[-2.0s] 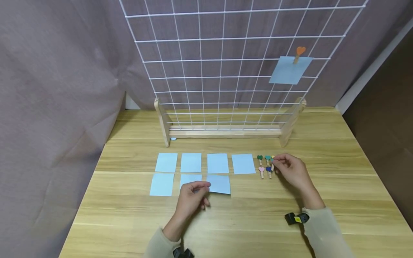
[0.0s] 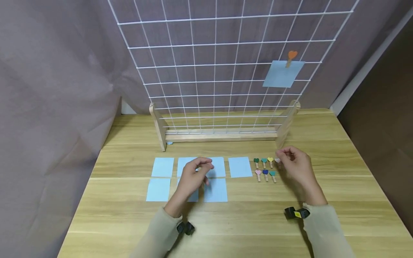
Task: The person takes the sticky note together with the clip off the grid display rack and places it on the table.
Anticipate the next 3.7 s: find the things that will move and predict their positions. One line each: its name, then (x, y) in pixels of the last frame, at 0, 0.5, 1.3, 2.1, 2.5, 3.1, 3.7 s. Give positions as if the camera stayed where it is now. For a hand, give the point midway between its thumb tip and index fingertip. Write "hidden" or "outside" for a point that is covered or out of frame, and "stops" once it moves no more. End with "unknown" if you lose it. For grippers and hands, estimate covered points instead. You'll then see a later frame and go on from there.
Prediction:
left hand: (218, 162) (225, 149) (237, 132) (250, 118) (255, 111) (256, 101) (262, 90)
right hand: (284, 152) (285, 142) (288, 127) (292, 103) (295, 91) (301, 66) (301, 51)

